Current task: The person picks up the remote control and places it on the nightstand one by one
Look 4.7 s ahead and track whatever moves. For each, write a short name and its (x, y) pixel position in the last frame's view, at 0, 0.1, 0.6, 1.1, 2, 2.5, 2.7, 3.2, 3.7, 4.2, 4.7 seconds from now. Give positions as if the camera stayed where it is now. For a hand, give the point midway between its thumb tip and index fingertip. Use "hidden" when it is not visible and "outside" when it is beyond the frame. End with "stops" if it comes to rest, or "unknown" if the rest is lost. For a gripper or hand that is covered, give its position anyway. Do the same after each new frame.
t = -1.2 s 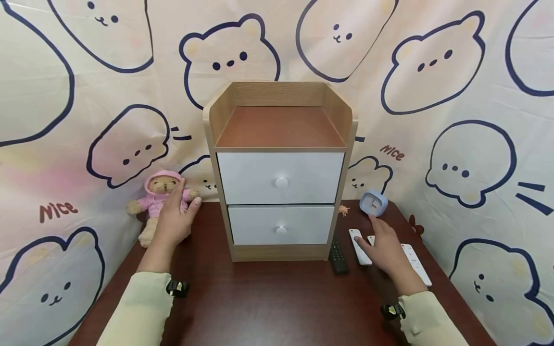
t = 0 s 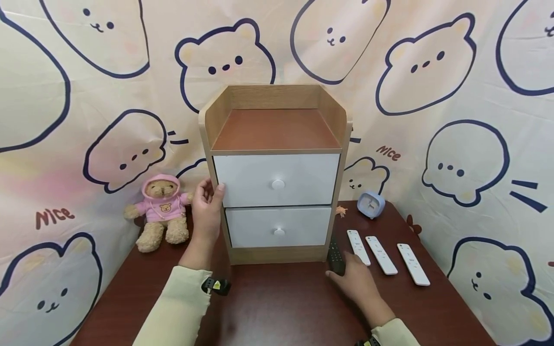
black remote control: (336, 258) (336, 258) (335, 257) (336, 256) (342, 245) (357, 220) (363, 208) (379, 162) (322, 135) (261, 119) (245, 122)
right hand: (332, 262) (332, 262) (332, 264) (333, 268) (343, 254) (358, 234) (364, 224) (379, 188) (326, 158) (263, 138) (243, 136)

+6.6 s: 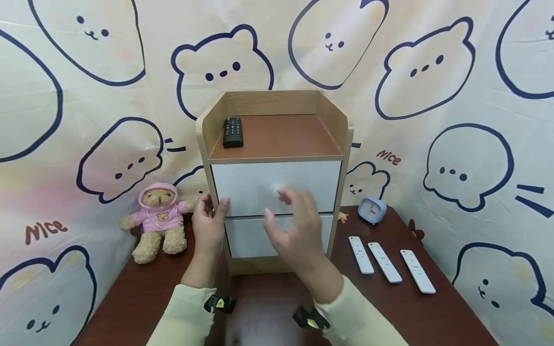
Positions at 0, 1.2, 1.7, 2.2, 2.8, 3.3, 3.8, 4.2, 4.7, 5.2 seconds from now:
white remote control: (361, 255) (361, 255) (361, 251) (361, 250) (360, 250) (359, 236) (373, 204) (370, 177) (307, 142) (276, 122)
right hand: (267, 200) (351, 255) (357, 264) (358, 265) (358, 266) (357, 248) (372, 220) (370, 199) (311, 160) (275, 134)

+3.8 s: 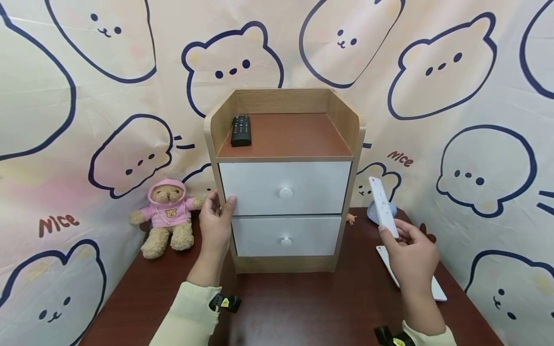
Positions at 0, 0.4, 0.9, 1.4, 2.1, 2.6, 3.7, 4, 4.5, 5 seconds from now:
white remote control: (383, 208) (382, 180) (317, 142) (285, 121) (268, 123) (267, 126) (270, 129) stops
right hand: (382, 223) (381, 202) (320, 161) (284, 133) (266, 132) (265, 136) (308, 196) (331, 230) (373, 256) (390, 270)

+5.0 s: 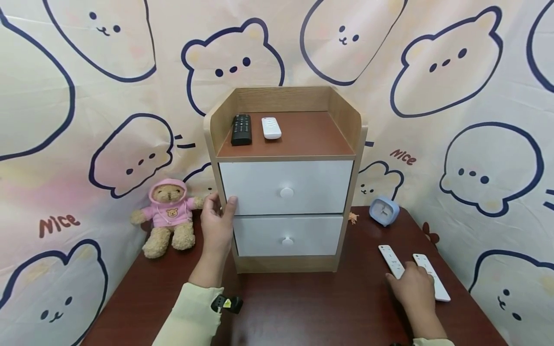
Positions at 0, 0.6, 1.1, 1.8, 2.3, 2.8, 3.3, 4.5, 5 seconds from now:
white remote control: (393, 262) (393, 262) (386, 247) (375, 187) (321, 129) (296, 122) (293, 126) (297, 131) (297, 131)
right hand: (392, 270) (393, 274) (385, 257) (377, 207) (321, 144) (296, 136) (293, 139) (317, 180) (352, 240)

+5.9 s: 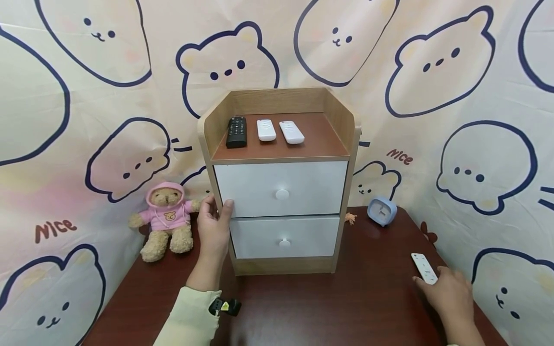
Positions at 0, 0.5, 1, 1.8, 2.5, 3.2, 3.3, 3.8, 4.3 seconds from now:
white remote control: (426, 270) (424, 269) (417, 261) (383, 186) (312, 117) (313, 126) (313, 128) (312, 129) (317, 136)
right hand: (423, 276) (424, 281) (416, 273) (380, 198) (313, 130) (315, 138) (314, 138) (313, 142) (315, 144)

